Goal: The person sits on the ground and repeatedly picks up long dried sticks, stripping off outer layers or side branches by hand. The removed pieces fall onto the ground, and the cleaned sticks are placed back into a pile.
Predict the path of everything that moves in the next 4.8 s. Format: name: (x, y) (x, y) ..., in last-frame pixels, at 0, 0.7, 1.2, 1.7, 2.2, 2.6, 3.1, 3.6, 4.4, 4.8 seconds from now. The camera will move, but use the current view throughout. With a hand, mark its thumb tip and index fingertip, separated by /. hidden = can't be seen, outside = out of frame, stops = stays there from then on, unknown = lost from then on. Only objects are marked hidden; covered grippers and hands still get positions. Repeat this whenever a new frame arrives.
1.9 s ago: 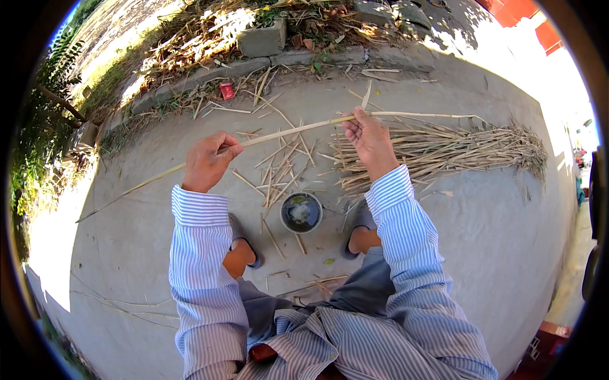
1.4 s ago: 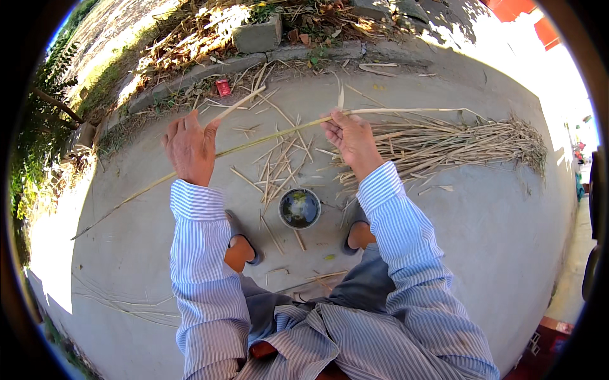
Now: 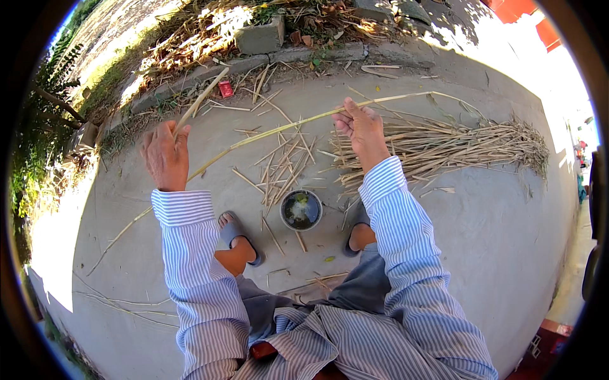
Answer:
long reed stalk: (281, 129) (295, 122) (313, 117) (336, 106) (310, 123) (301, 122) (303, 124) (313, 105) (316, 114) (328, 116)
pale reed leaf: hidden hidden (332, 101) (306, 100) (304, 91) (305, 114) hidden hidden hidden hidden
long green reed leaf: hidden hidden hidden hidden hidden hidden hidden hidden (390, 72) (387, 58)
left hand: (192, 126)/(178, 126) (256, 132)/(244, 128) (253, 148)/(249, 138) (269, 135)/(267, 133) (276, 124)/(271, 119) (262, 147)/(257, 136) (222, 127)/(211, 121) (246, 133)/(239, 125) (290, 126)/(286, 123) (296, 133)/(294, 129)
right hand: (347, 99)/(344, 106) (309, 112)/(304, 115) (302, 113)/(299, 123) (300, 116)/(297, 122) (314, 115)/(308, 120) (334, 105)/(328, 110) (339, 105)/(334, 109) (347, 99)/(343, 101) (327, 109)/(326, 109) (331, 111)/(327, 112)

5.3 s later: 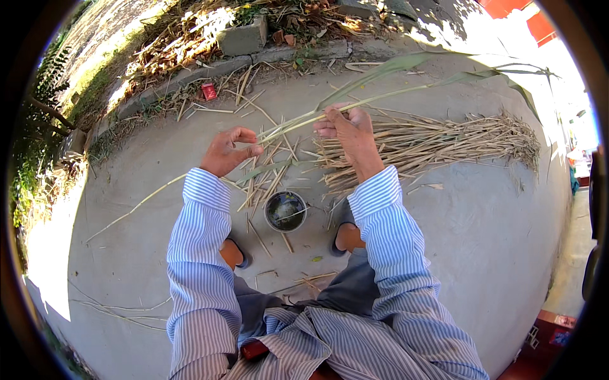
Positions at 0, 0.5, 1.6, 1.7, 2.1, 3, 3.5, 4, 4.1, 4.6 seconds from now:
long reed stalk: (304, 123) (293, 123) (282, 126) (282, 123) (296, 115) (283, 123) (264, 142) (253, 159) (253, 161) (249, 156)
long green reed leaf: (366, 78) (360, 76) (283, 167) stops
long green reed leaf: hidden hidden hidden hidden (375, 77) (353, 89) (221, 50) (299, 170) stops
long green reed leaf: hidden hidden hidden hidden hidden hidden hidden (364, 70) (369, 74) (337, 88)
left hand: (259, 144)/(252, 134) (252, 145)/(252, 146) (261, 136)/(253, 131) (258, 135)/(251, 133) (253, 143)/(249, 137) (260, 143)/(252, 129) (187, 125)/(180, 128) (250, 167)/(243, 165) (254, 168)/(248, 166) (252, 157)/(248, 156)
right hand: (327, 106)/(326, 109) (324, 100)/(325, 103) (299, 112)/(296, 116) (304, 111)/(299, 116) (307, 104)/(299, 115) (318, 106)/(306, 110) (333, 101)/(327, 110) (298, 108)/(298, 116) (303, 106)/(303, 113) (303, 111)/(298, 111)

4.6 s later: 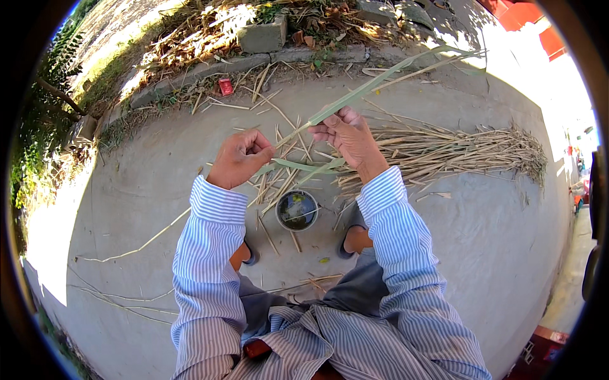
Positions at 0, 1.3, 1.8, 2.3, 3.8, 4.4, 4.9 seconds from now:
long reed stalk: (271, 151) (272, 155) (266, 158) (265, 156) (284, 144) (296, 138) (270, 150)
long green reed leaf: (362, 91) (348, 95) (262, 52) hidden hidden hidden hidden
bent green leaf with dry tip: hidden hidden hidden hidden (450, 76) (445, 88) (439, 78)
left hand: (274, 152)/(269, 151) (276, 132)/(270, 127) (227, 107)/(220, 106) (264, 150)/(266, 155) (298, 137)/(298, 140) (291, 141)/(288, 141) (245, 113)/(247, 117)
right hand: (327, 111)/(322, 111) (314, 120)/(312, 127) (322, 117)/(323, 124) (329, 105)/(330, 111) (321, 121)/(319, 121) (314, 127)/(314, 130) (315, 131)/(314, 133)

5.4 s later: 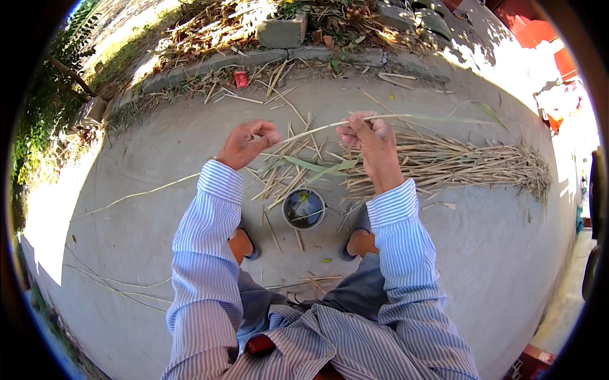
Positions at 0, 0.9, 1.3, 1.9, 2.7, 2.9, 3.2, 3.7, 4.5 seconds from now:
long reed stalk: (271, 147) (282, 137) (274, 147) (265, 161) (258, 141) (249, 153) (252, 155) (257, 144) (205, 190)
dry tan reed sheath: hidden (403, 87) (374, 97) (282, 44) hidden hidden hidden hidden hidden
bent green leaf with dry tip: (487, 111) (456, 111) (427, 114) (435, 119) (391, 84) (366, 88) (292, 25) hidden hidden
left hand: (272, 135)/(268, 127) (287, 136)/(283, 136) (301, 141)/(295, 136) (257, 103)/(251, 101) (287, 137)/(284, 137) (311, 137)/(311, 134) (267, 102)/(267, 104) (275, 140)/(275, 141) (264, 149)/(258, 146)
right hand: (356, 115)/(353, 117) (347, 109)/(343, 105) (336, 110)/(336, 118) (356, 107)/(350, 104) (368, 106)/(359, 111) (343, 114)/(334, 118) (343, 118)/(336, 121) (345, 110)/(341, 110) (351, 115)/(355, 112)

